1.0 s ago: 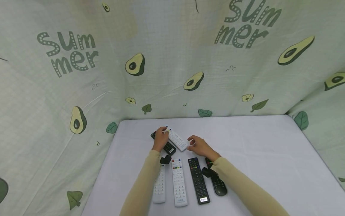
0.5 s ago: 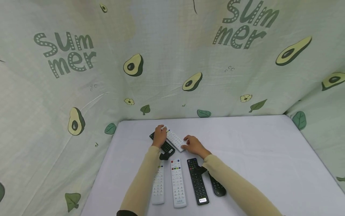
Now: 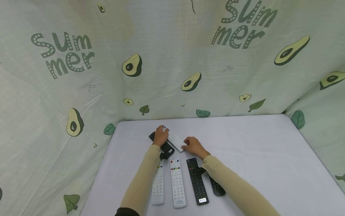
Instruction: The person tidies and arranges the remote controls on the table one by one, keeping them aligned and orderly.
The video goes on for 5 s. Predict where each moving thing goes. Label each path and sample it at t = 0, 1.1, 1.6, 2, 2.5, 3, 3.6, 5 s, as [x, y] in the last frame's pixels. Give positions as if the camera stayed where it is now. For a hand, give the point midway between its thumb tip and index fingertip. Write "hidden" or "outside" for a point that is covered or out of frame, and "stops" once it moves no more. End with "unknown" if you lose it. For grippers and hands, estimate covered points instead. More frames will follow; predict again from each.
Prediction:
white remote control: [175, 140] [186, 137] [203, 145] [215, 155] [226, 166] [232, 173] [234, 180] [236, 179]
left hand: [166, 128] [171, 127] [186, 134] [197, 140] [210, 145] [220, 148] [227, 151] [199, 138]
right hand: [184, 147] [200, 142] [220, 152] [232, 164] [241, 176] [243, 185] [243, 192] [221, 164]

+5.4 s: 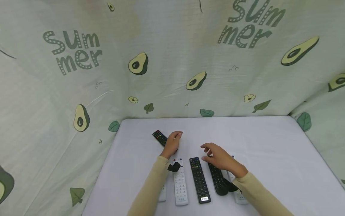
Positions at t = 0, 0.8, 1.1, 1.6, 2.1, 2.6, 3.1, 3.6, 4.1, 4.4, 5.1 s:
black remote control with white label: [163, 140] [163, 140] [163, 140] [166, 142] [166, 142] [170, 140] [185, 142] [205, 146] [223, 151] [230, 155] [244, 162]
left hand: [183, 134] [158, 132] [153, 132] [154, 131] [155, 132] [157, 130] [170, 132] [188, 134] [206, 137] [213, 139] [227, 145]
right hand: [203, 155] [182, 146] [177, 148] [173, 149] [174, 150] [180, 146] [198, 148] [219, 154] [238, 162] [246, 165] [261, 174]

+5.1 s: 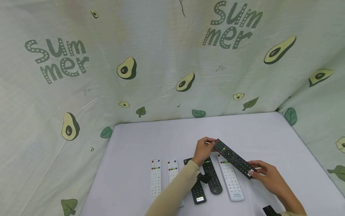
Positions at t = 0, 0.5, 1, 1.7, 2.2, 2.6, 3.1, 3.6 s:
black remote control with white label: [234, 159] [243, 164] [247, 168] [248, 171] stops
left hand: [218, 143] [227, 146] [231, 144] [238, 148] [243, 151] [243, 151] [223, 145] [199, 138]
right hand: [252, 170] [260, 177] [263, 183] [261, 187] [259, 188] [260, 188] [260, 173] [259, 160]

